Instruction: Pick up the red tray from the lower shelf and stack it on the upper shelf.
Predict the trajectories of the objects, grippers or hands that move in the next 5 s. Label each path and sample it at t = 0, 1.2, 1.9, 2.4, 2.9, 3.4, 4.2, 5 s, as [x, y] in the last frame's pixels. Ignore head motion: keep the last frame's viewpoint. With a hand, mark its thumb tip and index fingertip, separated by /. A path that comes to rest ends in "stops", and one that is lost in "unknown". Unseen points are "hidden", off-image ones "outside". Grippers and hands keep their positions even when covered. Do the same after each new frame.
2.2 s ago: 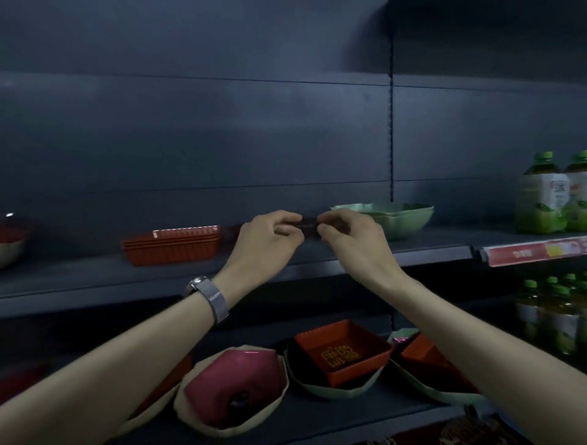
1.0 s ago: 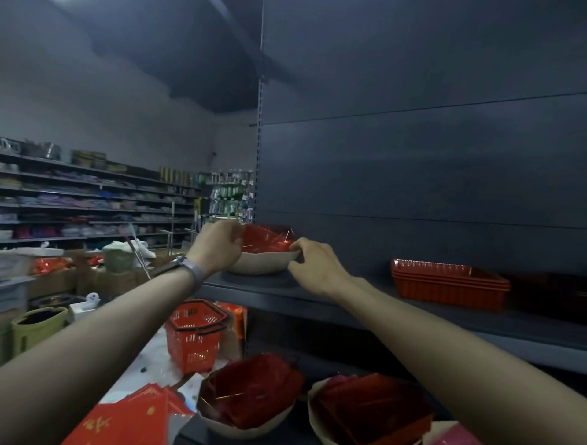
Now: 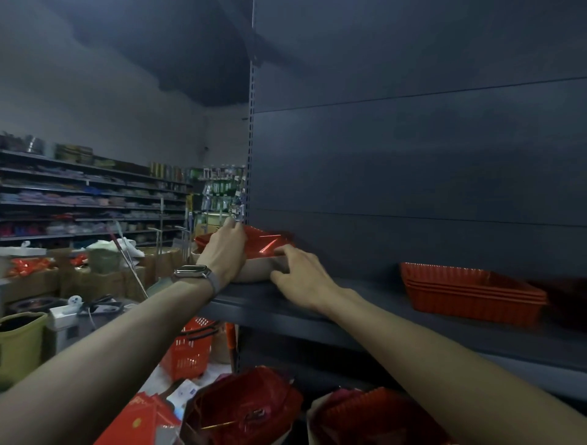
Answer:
translucent dark red faceted dish: [256, 242] [407, 236] [580, 228] outside outside outside outside outside
left hand: [232, 246]/[239, 241] [421, 286]/[407, 267] outside outside outside outside [573, 299]/[561, 277] [245, 264]/[241, 240]
right hand: [275, 272]/[278, 253] [504, 277]/[524, 275] outside outside outside outside outside [318, 270]/[315, 264]

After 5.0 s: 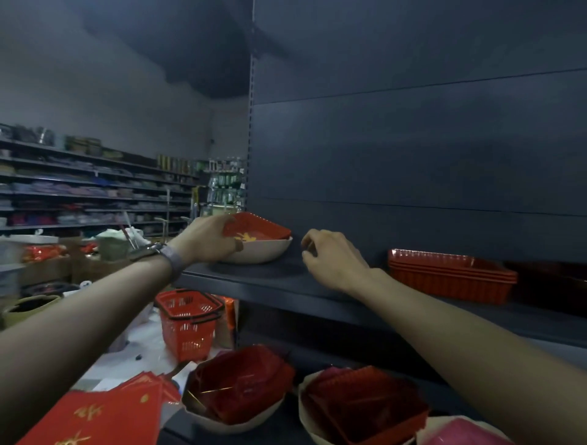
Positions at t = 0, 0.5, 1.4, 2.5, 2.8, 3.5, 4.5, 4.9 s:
red ribbed square tray: [254, 228] [254, 228] [252, 236] [335, 207] [387, 216] [429, 243] [422, 263] [415, 261]
left hand: [239, 244]/[237, 222] [237, 255]/[242, 242] [236, 230]/[228, 238] [309, 208]/[304, 204] [362, 214]/[359, 208] [411, 236]/[404, 232] [406, 261]/[404, 251] [398, 263]/[392, 255]
right hand: [306, 250]/[304, 245] [274, 257]/[266, 230] [255, 234]/[252, 230] [386, 212]/[391, 206] [461, 224]/[472, 222] [513, 256]/[531, 253] [509, 270]/[520, 268] [502, 270]/[513, 270]

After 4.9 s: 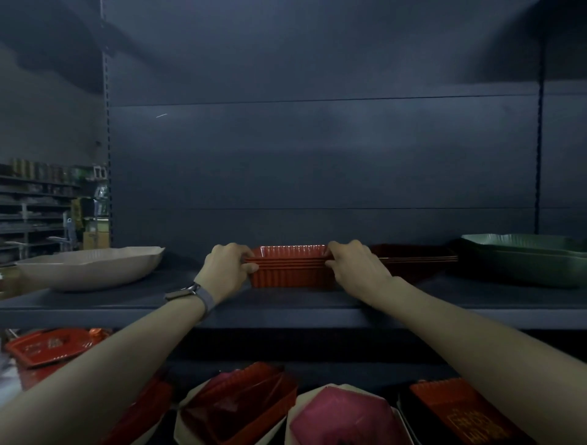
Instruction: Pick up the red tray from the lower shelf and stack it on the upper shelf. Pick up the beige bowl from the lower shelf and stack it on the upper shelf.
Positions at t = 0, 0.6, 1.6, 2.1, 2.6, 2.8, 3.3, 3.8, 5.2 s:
red ribbed square tray: [291, 258] [271, 258] [295, 258] stops
beige scalloped bowl: [91, 269] [91, 269] [91, 269] [84, 268] [72, 269] [76, 264] [118, 245] [196, 230] [560, 201]
left hand: [254, 263]/[252, 256] [210, 262]/[217, 251] [27, 288]/[25, 253] [49, 287]/[40, 257] [62, 286]/[31, 272] [65, 283]/[34, 275] [83, 285]/[66, 280] [173, 276]/[153, 268] [529, 223]/[498, 213]
right hand: [329, 258]/[338, 257] [275, 264]/[286, 260] [135, 277]/[150, 257] [79, 275]/[112, 253] [80, 277]/[130, 258] [90, 275]/[130, 259] [143, 270]/[175, 250] [230, 267]/[244, 254] outside

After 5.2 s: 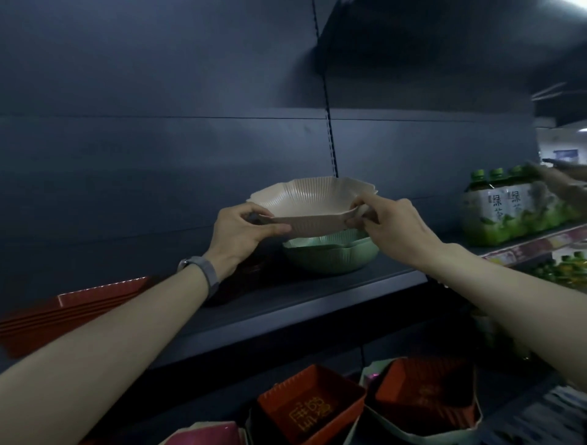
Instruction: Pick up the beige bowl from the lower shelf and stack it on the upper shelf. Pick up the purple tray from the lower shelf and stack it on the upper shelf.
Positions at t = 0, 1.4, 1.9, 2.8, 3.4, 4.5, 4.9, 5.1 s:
beige scalloped bowl: [313, 206] [335, 239] [333, 240] [339, 237] stops
translucent purple faceted dish: [204, 436] [204, 436] [204, 436] [204, 436] [204, 436] outside outside outside
left hand: [291, 228]/[274, 221] [308, 246]/[306, 247] [314, 260]/[301, 239] outside outside outside outside outside
right hand: [356, 220]/[355, 217] [358, 246]/[357, 234] [359, 250]/[359, 233] outside outside outside outside outside

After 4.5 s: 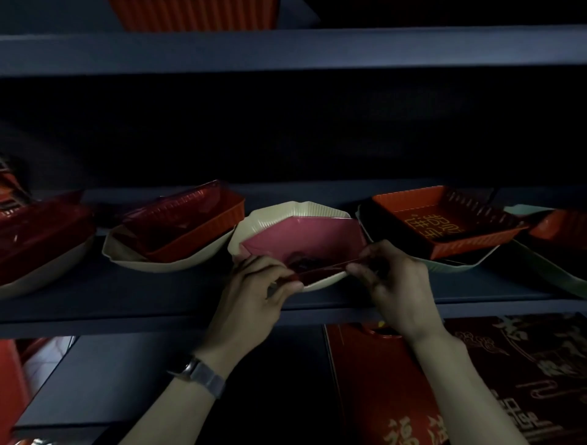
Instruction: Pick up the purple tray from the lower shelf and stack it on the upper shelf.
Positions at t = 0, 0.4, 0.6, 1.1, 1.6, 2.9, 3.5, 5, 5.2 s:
translucent purple faceted dish: [305, 246] [314, 229] [313, 233] [309, 245] [289, 210] outside outside outside outside
left hand: [298, 281]/[293, 282] [284, 270]/[278, 251] [285, 265]/[282, 252] [262, 284]/[265, 281] [92, 426]/[74, 365] outside outside outside [506, 118]/[526, 124]
right hand: [349, 267]/[359, 260] [355, 261]/[369, 261] [357, 262]/[369, 261] [363, 289]/[375, 265] [428, 429]/[461, 354] outside outside outside outside

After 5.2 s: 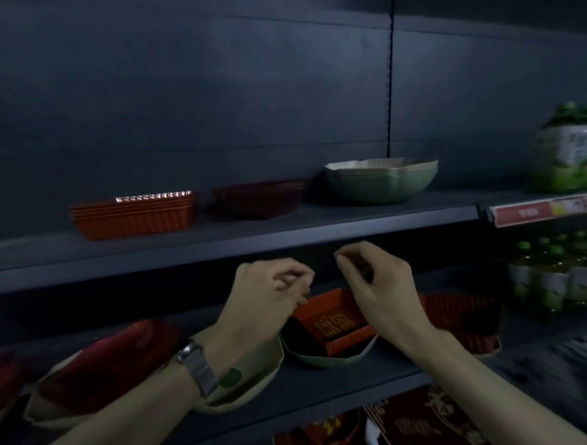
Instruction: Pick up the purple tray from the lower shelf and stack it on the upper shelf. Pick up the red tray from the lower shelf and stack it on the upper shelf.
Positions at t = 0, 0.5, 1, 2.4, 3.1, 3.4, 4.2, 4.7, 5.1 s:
red ribbed tray with gold lettering: [332, 321] [332, 321] [339, 321] [308, 327] [213, 305] [85, 201] [69, 142] [107, 177] [116, 186]
left hand: [303, 277]/[311, 281] [321, 336]/[321, 320] [338, 347]/[332, 351] [266, 344]/[267, 340] [127, 311]/[125, 281] outside [7, 149]/outside [59, 179]/[50, 174] [70, 189]/[61, 186]
right hand: [342, 259]/[337, 257] [379, 337]/[377, 313] [369, 335]/[371, 315] [360, 336]/[359, 329] [339, 275]/[345, 259] [258, 201]/[267, 180] [146, 143]/[156, 134] [157, 172]/[167, 168] [162, 180]/[170, 174]

